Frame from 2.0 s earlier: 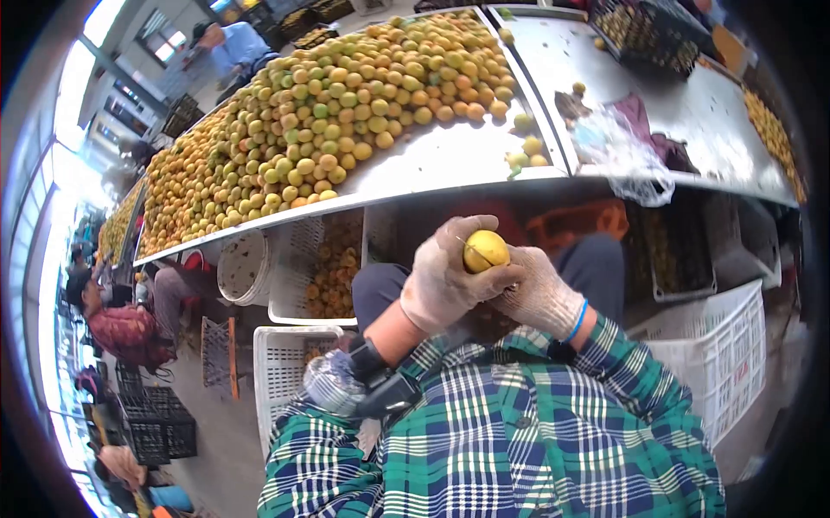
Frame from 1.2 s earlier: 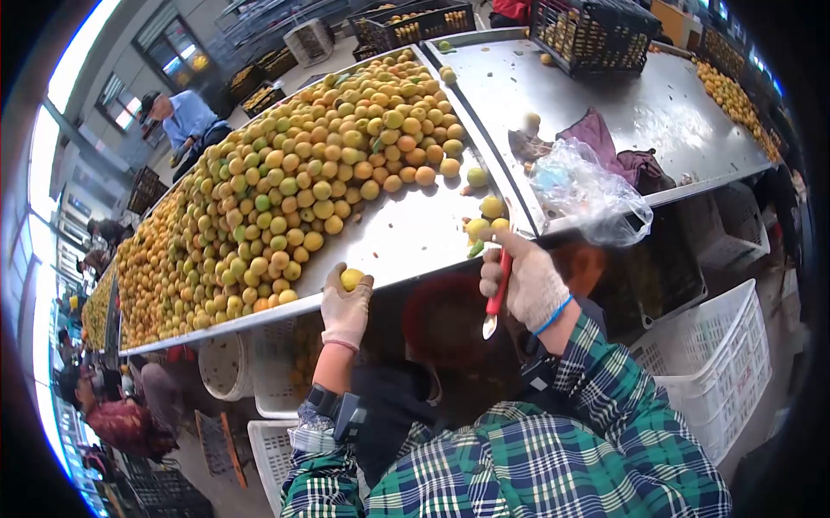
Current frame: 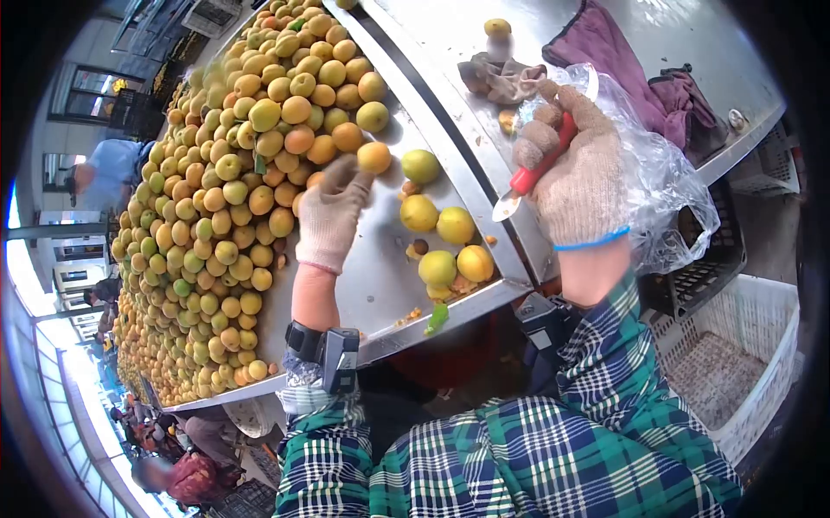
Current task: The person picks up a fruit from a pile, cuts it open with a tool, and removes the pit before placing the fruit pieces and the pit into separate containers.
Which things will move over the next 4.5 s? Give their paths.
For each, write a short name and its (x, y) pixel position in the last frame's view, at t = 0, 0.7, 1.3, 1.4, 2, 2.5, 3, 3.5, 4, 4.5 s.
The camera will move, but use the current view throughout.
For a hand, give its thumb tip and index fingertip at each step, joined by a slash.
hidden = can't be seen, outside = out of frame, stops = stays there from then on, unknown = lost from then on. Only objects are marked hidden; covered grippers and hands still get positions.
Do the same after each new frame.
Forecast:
red-handled pitting knife: (550, 149) (395, 213) (356, 378) (351, 373) (349, 362) (360, 371) (356, 380) (348, 377) (356, 373) (362, 376)
yellow-orange apricot: (373, 158) (335, 218) (353, 363) (351, 362) (335, 374) (321, 352) (326, 362) (304, 363) (332, 365) (334, 360)
orange-pink apricot: (346, 192) (362, 209) (373, 206) stops
left hand: (373, 176)/(363, 161) (302, 205)/(336, 195) (314, 367)/(357, 345) (313, 362)/(353, 346) (308, 377)/(328, 364) (277, 359)/(322, 336) (282, 372)/(322, 344) (275, 383)/(313, 343) (302, 378)/(324, 345) (310, 372)/(334, 345)
right hand: (575, 110)/(548, 90) (384, 235)/(377, 192) (370, 396)/(348, 341) (364, 390)/(342, 339) (351, 376)/(339, 337) (357, 390)/(359, 327) (349, 394)/(346, 344) (354, 390)/(338, 338) (353, 390)/(347, 341) (365, 381)/(343, 336)

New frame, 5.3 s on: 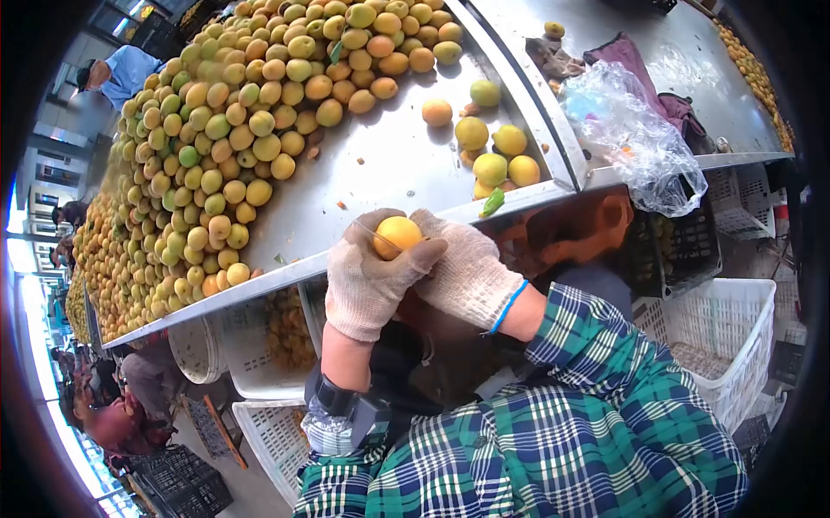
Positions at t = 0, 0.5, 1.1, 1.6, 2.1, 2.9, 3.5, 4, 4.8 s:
red-handled pitting knife: (405, 251) (423, 276) (418, 253) (405, 250) (433, 280) (417, 258) (429, 256) (420, 261) (402, 245)
yellow-orange apricot: (397, 238) (394, 255) (405, 235) (404, 241) (412, 271) (391, 240) (404, 241) stops
left hand: (433, 244)/(394, 221) (437, 267)/(399, 234) (410, 224)/(394, 198) (443, 243)/(405, 223) (444, 277)/(410, 237) (429, 249)/(381, 214) (438, 257)/(400, 216) (409, 245)/(394, 214) (434, 249)/(398, 215)
right hand: (411, 268)/(413, 238) (405, 286)/(396, 263) (422, 258)/(420, 232) (419, 256)/(418, 245) (427, 302)/(417, 282) (420, 263)/(417, 248) (424, 261)/(413, 243) (426, 267)/(418, 250) (408, 290)/(400, 271)

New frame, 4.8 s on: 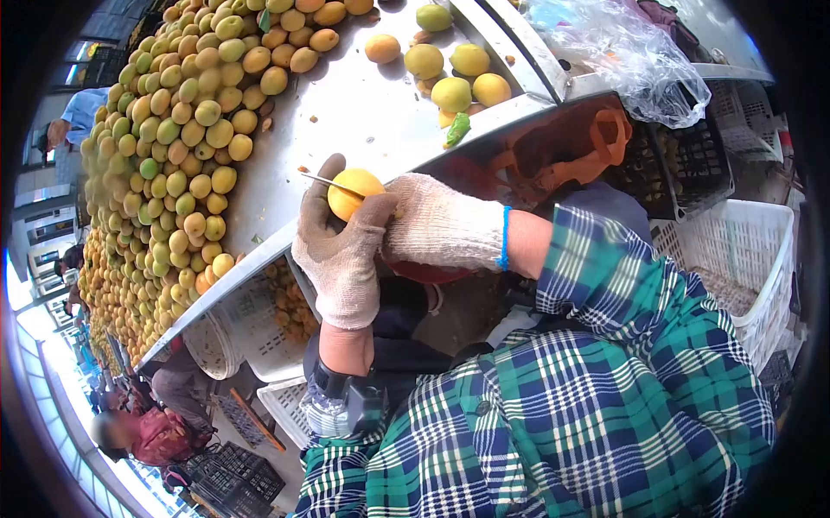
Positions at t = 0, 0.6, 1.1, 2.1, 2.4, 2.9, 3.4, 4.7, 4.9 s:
red-handled pitting knife: (363, 198) (407, 197) (383, 167) (360, 236) (394, 173) (380, 204) (451, 114) (476, 64) (469, 93)
yellow-orange apricot: (355, 194) (308, 186) (342, 204) (333, 188) (353, 205) (351, 196) (364, 205) (447, 233) (445, 244)
brown apricot pit: hidden hidden hidden hidden hidden hidden (364, 198) (442, 229) (439, 242)
left hand: (386, 195)/(345, 166) (328, 180)/(285, 164) (386, 202)/(350, 170) (277, 192)/(340, 145) (298, 184)/(358, 164) (305, 178)/(360, 160) (309, 170)/(376, 157) (451, 198)/(450, 173) (463, 217)/(448, 178)
right hand: (377, 247)/(368, 226) (404, 216)/(406, 207) (346, 179)/(373, 224) (342, 240)/(330, 197) (368, 175)/(357, 145) (364, 220)/(360, 202) (398, 89)/(396, 71) (434, 48)/(405, 74) (459, 33)/(427, 71)

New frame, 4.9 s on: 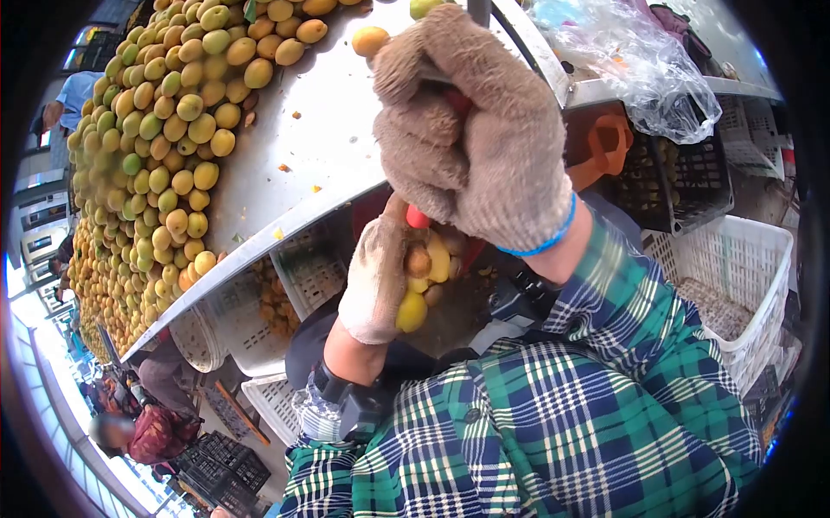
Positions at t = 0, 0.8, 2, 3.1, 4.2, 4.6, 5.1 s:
red-handled pitting knife: (455, 104) (433, 162) (453, 192) (384, 225) (454, 206) (520, 149) (502, 82)
yellow-orange apricot: (425, 263) (418, 285) (423, 294) (306, 215) (269, 373) hidden hidden
brown apricot pit: (419, 260) (412, 287) hidden (345, 213) hidden hidden hidden
left hand: (446, 236)/(433, 188) (359, 206)/(437, 259) (371, 204)/(445, 271) (228, 201)/(310, 179) (248, 383)/(252, 367) (248, 333)/(251, 319) (246, 159)/(254, 134)
right hand: (448, 29)/(405, 76) (467, 25)/(421, 63) (512, 230)/(477, 199) (338, 182)/(345, 189) (426, 130)/(398, 140) (518, 103)/(477, 96) (492, 27)/(482, 15)

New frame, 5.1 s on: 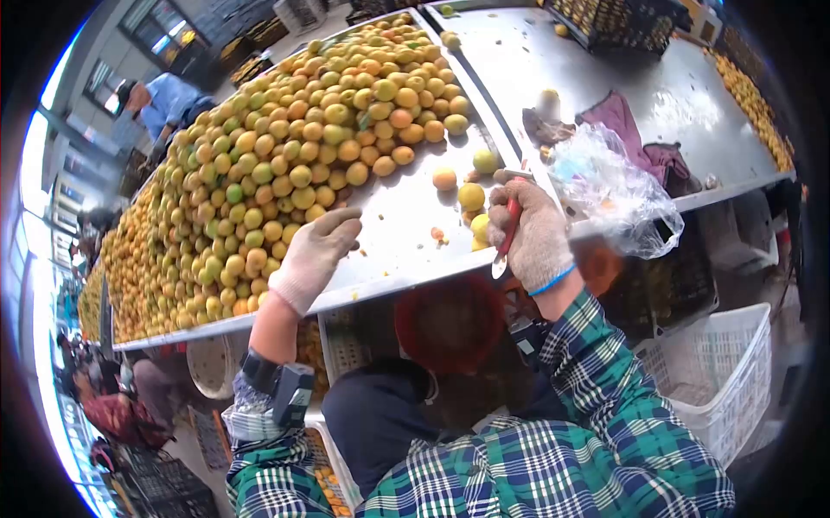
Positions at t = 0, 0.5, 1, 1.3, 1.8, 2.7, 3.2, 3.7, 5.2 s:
red-handled pitting knife: (511, 218) (496, 194) (439, 225) (415, 247) (402, 257) (404, 256) (402, 262) (390, 267) (397, 273)
orange-pink apricot: (444, 179) (429, 194) (401, 247) (396, 257) (385, 264) (370, 248) (372, 247) (361, 245) (404, 264)
left hand: (354, 224)/(358, 215) (430, 198)/(432, 175) (379, 211)/(415, 230) (371, 225)/(404, 235) (362, 246)/(380, 249) (337, 231)/(373, 228) (336, 237)/(373, 229) (334, 235)/(369, 231) (428, 257)/(416, 261)
right hand: (508, 183)/(505, 176) (495, 171)/(477, 177) (437, 240)/(438, 204) (413, 270)/(419, 217) (403, 279)/(408, 224) (401, 273)/(424, 231) (397, 278)/(422, 238) (395, 282)/(413, 239) (421, 281)/(424, 268)

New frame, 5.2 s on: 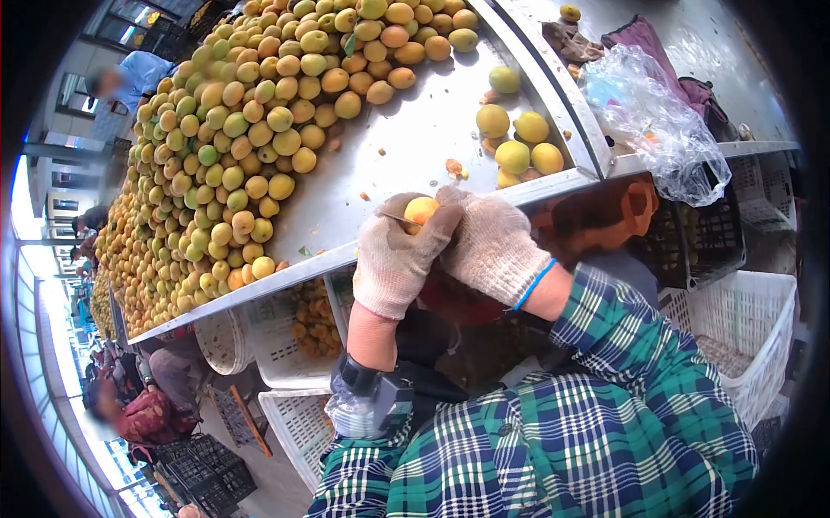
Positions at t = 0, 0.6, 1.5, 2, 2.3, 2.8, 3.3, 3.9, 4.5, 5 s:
red-handled pitting knife: (412, 224) (450, 224) (457, 191) (460, 197) (497, 213) (574, 160) (595, 169) (567, 163) (528, 186) (454, 234)
orange-pink apricot: (421, 215) (441, 225) (423, 210) (414, 215) (421, 226) (471, 242) (489, 248) (495, 266) (469, 263) (411, 234)
left hand: (455, 213)/(436, 212) (450, 227)/(438, 206) (404, 200)/(418, 206) (389, 198)/(425, 192) (396, 209)/(426, 201) (434, 201)/(478, 217) (466, 205)/(492, 227) (488, 225)/(487, 238) (427, 210)/(486, 239) (364, 196)/(424, 194)
right hand: (443, 233)/(444, 214) (451, 268)/(434, 247) (434, 227)/(437, 214) (428, 228)/(435, 226) (457, 151)/(455, 170) (589, 101)/(554, 121) (610, 124)/(570, 126) (570, 115)/(543, 158) (561, 111)/(552, 132) (431, 247)/(425, 227)

